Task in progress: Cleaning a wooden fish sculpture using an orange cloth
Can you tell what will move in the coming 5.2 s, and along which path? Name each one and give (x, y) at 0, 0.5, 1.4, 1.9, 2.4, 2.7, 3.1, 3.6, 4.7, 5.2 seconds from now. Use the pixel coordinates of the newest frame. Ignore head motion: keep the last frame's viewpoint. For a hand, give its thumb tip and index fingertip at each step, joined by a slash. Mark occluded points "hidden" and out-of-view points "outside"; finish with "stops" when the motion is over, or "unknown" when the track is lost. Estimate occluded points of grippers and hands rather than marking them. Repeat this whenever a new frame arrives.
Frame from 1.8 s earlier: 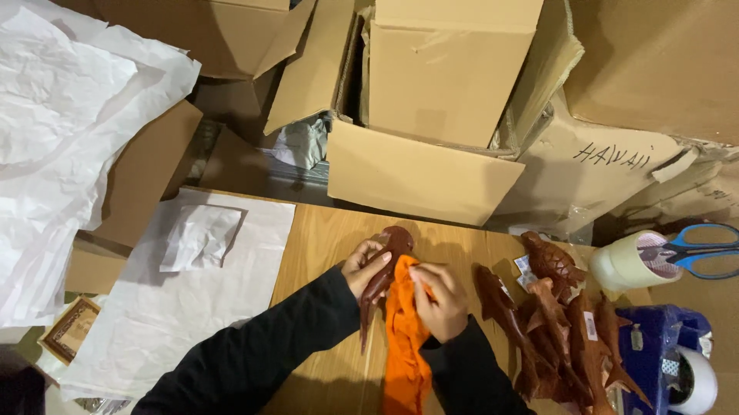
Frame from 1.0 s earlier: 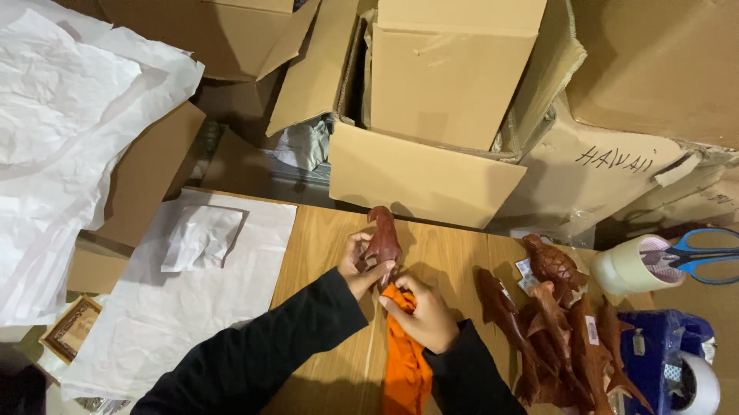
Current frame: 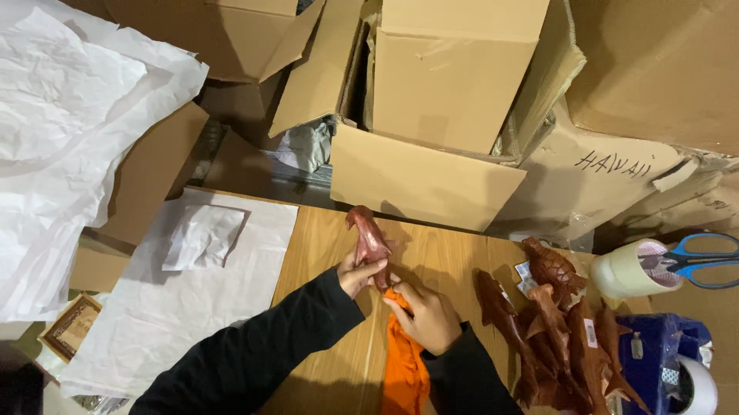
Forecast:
wooden hammerhead shark sculpture: (375, 254) (371, 255) (386, 272) (393, 279) (393, 284) (395, 296) (388, 285) (378, 290) (380, 299) (384, 291)
orange cloth: (404, 355) (405, 354) (406, 357) (408, 366) (410, 367) (413, 367) (425, 349) (435, 334) (417, 352) (414, 355)
left hand: (387, 262)/(394, 241) (362, 246)/(382, 231) (383, 258)/(394, 270) (393, 285)/(405, 270) (394, 296)/(402, 284) (394, 300)/(401, 290) (374, 267)/(380, 256) (381, 274)/(399, 281) (389, 276)/(381, 290) (388, 268)/(387, 272)
right hand: (387, 300)/(396, 293) (391, 292)/(405, 290) (398, 292)/(420, 299) (403, 292)/(415, 303) (402, 298)/(423, 318) (432, 310)/(446, 327) (472, 274)/(478, 306) (478, 297)/(494, 291) (401, 296)/(393, 292) (398, 296)/(396, 298)

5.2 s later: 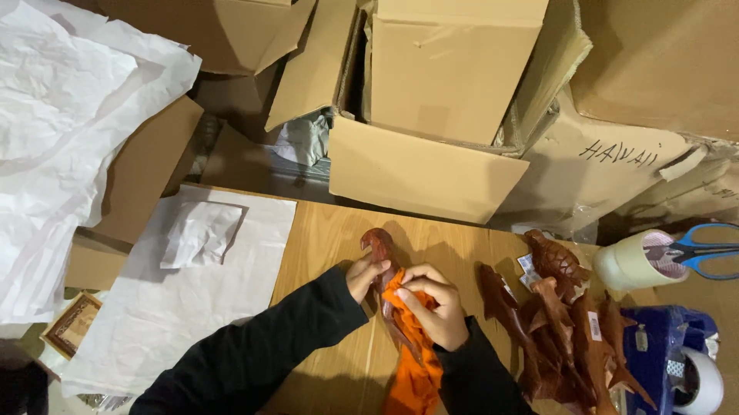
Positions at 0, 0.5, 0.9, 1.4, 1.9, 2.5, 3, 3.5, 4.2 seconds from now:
wooden hammerhead shark sculpture: (386, 286) (392, 291) (397, 290) (396, 288) (399, 289) (402, 285) (402, 282) (400, 279) (389, 268)
left hand: (389, 262)/(388, 266) (394, 269)/(397, 271) (396, 269)/(395, 274) (393, 266)/(397, 265) (397, 271)/(397, 276) (394, 273)/(405, 268) (392, 273)/(402, 252) (388, 272)/(395, 253) (370, 254)/(393, 245)
right hand: (399, 291)/(397, 293) (400, 284)/(399, 280) (409, 281)/(413, 274) (413, 286)/(413, 271) (415, 276)/(420, 264) (415, 275)/(418, 272) (420, 271)/(421, 271) (421, 274)/(422, 267) (404, 279)/(406, 277)

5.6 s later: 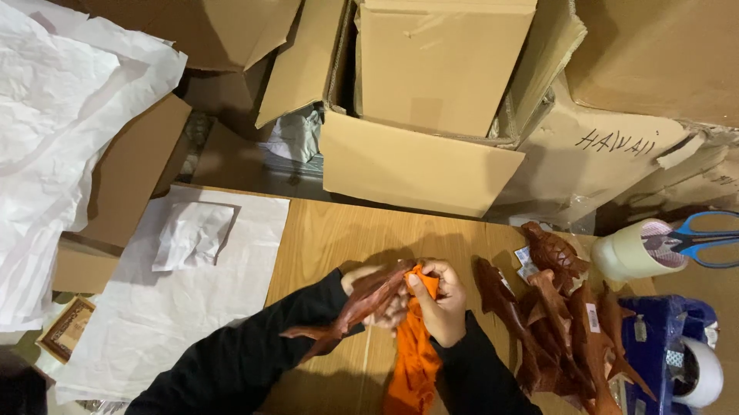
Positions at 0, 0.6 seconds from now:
wooden hammerhead shark sculpture: (363, 302) (382, 302)
left hand: (389, 266)/(412, 290) (379, 294)/(414, 286)
right hand: (414, 276)/(421, 276) (425, 263)/(430, 265)

